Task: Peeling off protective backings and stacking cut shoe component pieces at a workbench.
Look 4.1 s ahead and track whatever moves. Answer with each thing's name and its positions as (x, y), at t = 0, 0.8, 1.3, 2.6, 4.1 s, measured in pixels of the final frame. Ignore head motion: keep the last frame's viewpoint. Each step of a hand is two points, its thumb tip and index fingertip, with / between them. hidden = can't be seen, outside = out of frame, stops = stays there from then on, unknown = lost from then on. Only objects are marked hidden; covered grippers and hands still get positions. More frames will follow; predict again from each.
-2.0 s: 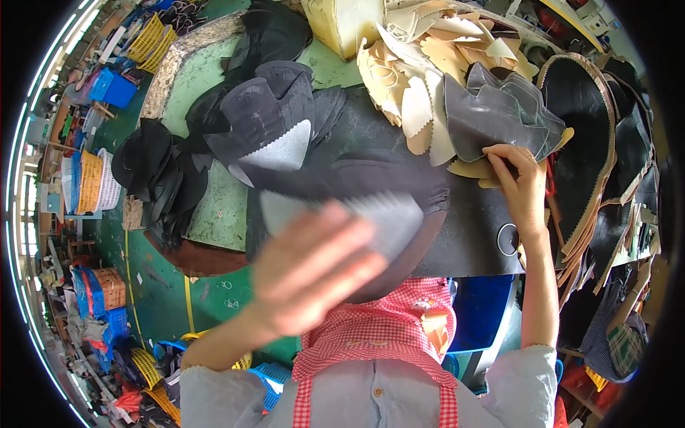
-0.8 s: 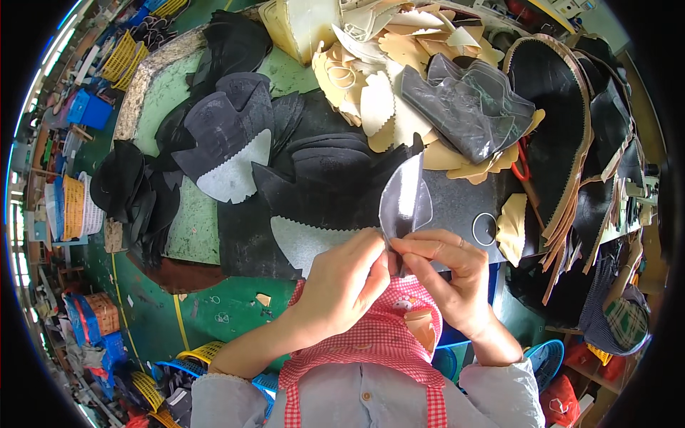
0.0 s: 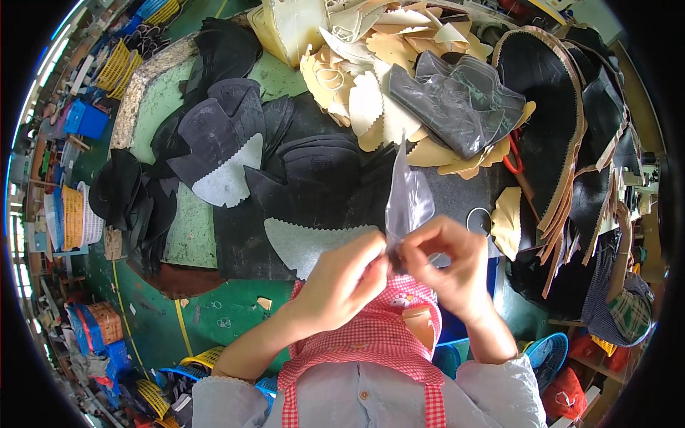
brown adhesive lining piece: (408, 201) (391, 242) (294, 227) (319, 222) (334, 215)
clear plastic backing film: hidden (393, 234) (452, 303) hidden hidden
left hand: (384, 265)/(378, 269) (376, 238)/(369, 234) (276, 203)/(276, 238) (270, 209)/(264, 215) (314, 251)/(287, 190)
right hand: (409, 248)/(410, 240) (414, 228)/(415, 247) (461, 336)/(439, 313) (362, 201)/(374, 194) (358, 187)/(358, 134)

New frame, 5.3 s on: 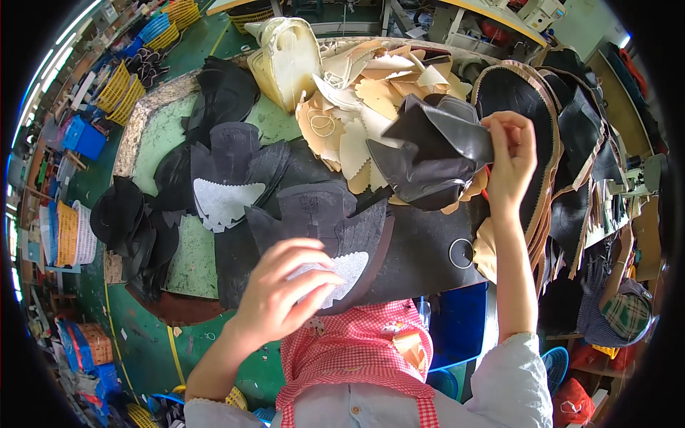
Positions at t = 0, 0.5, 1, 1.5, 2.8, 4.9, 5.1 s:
black shoe upper with white toe patch: (318, 233) (302, 237) stops
brown adhesive lining piece: (444, 134) (342, 218) (369, 221) (369, 221) (370, 232) (328, 285) (261, 271)
clear plastic backing film: hidden hidden hidden hidden hidden (420, 271) (432, 329)
left hand: (329, 288)/(336, 277) (370, 256)/(371, 257) (373, 262)/(378, 261) (366, 273)/(369, 268) (371, 283)/(376, 278) (299, 247)/(309, 258) (230, 229)/(246, 245)
right hand: (485, 124)/(486, 120) (388, 246)/(381, 228) (395, 272)/(383, 250) (392, 273)/(386, 256) (378, 258)/(392, 262) (419, 260)/(411, 254) (438, 357)/(425, 343)

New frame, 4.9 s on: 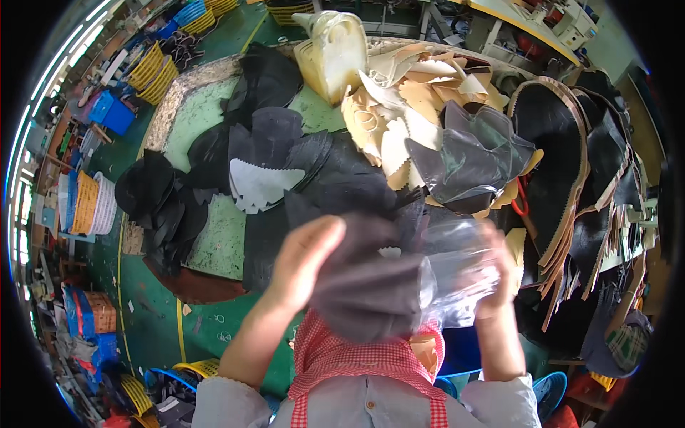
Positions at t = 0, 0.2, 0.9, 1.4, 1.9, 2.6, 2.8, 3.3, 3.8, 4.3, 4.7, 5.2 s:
black shoe upper with white toe patch: (271, 156) (271, 156) (271, 156) (271, 156) (271, 156) (271, 156) (271, 156) (271, 156) (279, 155) (243, 122) (357, 226) (357, 226)
brown adhesive lining piece: (366, 276) (300, 253) (369, 317) (355, 247) (368, 253) (385, 230) (364, 239) (362, 236) (360, 242) (360, 242) hidden hidden
brown adhesive lining piece: (469, 160) (469, 160) (469, 160) (469, 160) (469, 160) (469, 160) (469, 160) (469, 160) (477, 161) (481, 165) (411, 240) (337, 242)
clear plastic backing film: (458, 273) (453, 335) hidden hidden hidden hidden hidden hidden hidden hidden hidden hidden
left hand: (349, 233)/(355, 246) (282, 205)/(295, 224) (327, 291)/(338, 274) (307, 228)/(296, 233) (365, 267)/(364, 226) (365, 249)/(372, 195) (365, 255)/(340, 179) (351, 235)/(337, 180) (264, 205)/(274, 156) (224, 156)/(229, 148) (405, 265)/(407, 256) (273, 238)/(321, 234)
right hand: (459, 263)/(451, 256) (454, 363)/(444, 348) (411, 287)/(395, 296) (389, 224)/(398, 221) (394, 222)/(403, 213) (374, 290)/(373, 258) (378, 278)/(395, 212) (378, 294)/(379, 240) (488, 194)/(490, 187) (511, 179)/(510, 174) (420, 259)/(419, 251) (467, 348)/(458, 323)

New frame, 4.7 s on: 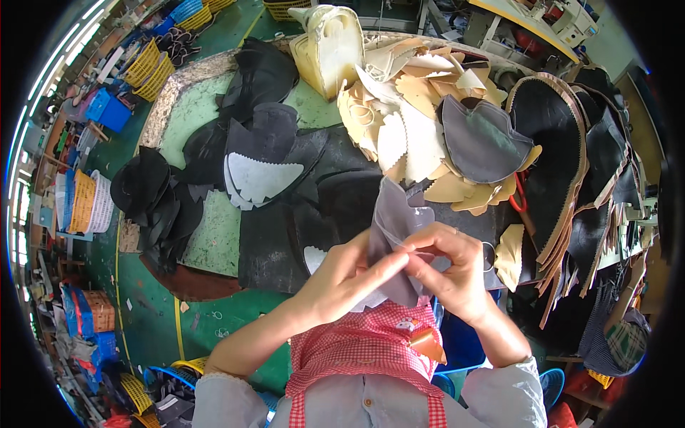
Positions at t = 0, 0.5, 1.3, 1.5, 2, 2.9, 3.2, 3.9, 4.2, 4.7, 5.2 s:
black shoe upper with white toe patch: (268, 153) (268, 153) (268, 153) (268, 153) (268, 153) (268, 153) (268, 153) (269, 155) (262, 157) (340, 191) (361, 221)
brown adhesive lining piece: (398, 235) (324, 239) (363, 297) (349, 260) (357, 252) (383, 245) (370, 249) (350, 247) (350, 247) (350, 247) hidden
brown adhesive lining piece: (484, 142) (484, 142) (484, 142) (484, 142) (484, 142) (484, 142) (484, 142) (479, 145) (472, 136) (478, 143) (424, 217)
clear plastic backing film: hidden (457, 325) (435, 331) (435, 331) hidden hidden hidden hidden hidden hidden hidden
left hand: (392, 260)/(394, 252) (260, 237)/(307, 232) (319, 285)/(306, 296) (297, 245)/(291, 253) (313, 234)/(300, 238) (365, 258)/(378, 210) (355, 245)/(362, 194) (257, 200)/(272, 157) (251, 204)/(273, 166) (335, 256)/(352, 236) (393, 259)/(388, 258)
right hand: (407, 255)/(406, 246) (461, 343)/(451, 317) (400, 290)/(401, 276) (390, 250)/(401, 242) (393, 236)/(400, 228) (372, 313)/(378, 270) (401, 265)/(426, 208) (475, 182)/(475, 171) (472, 172)/(468, 165) (487, 167)/(489, 166) (412, 263)/(404, 246)

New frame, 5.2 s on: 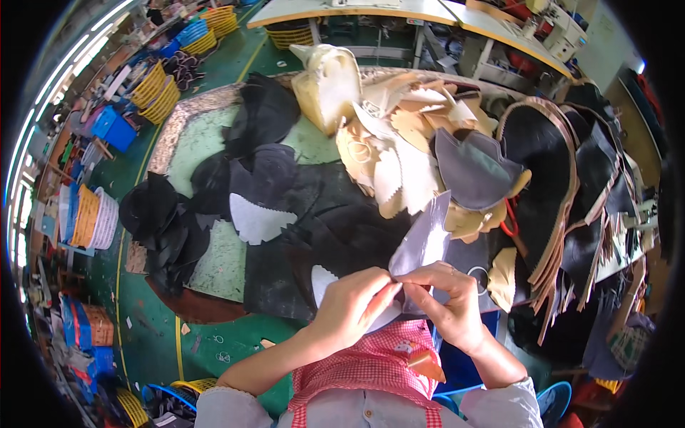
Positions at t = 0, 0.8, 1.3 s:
brown adhesive lining piece: (421, 248) (430, 275) (426, 281)
left hand: (392, 287)/(387, 286) (403, 274)/(397, 290) (416, 303)/(418, 296)
right hand: (410, 290)/(402, 275) (437, 276)/(430, 277) (420, 292)/(427, 290)

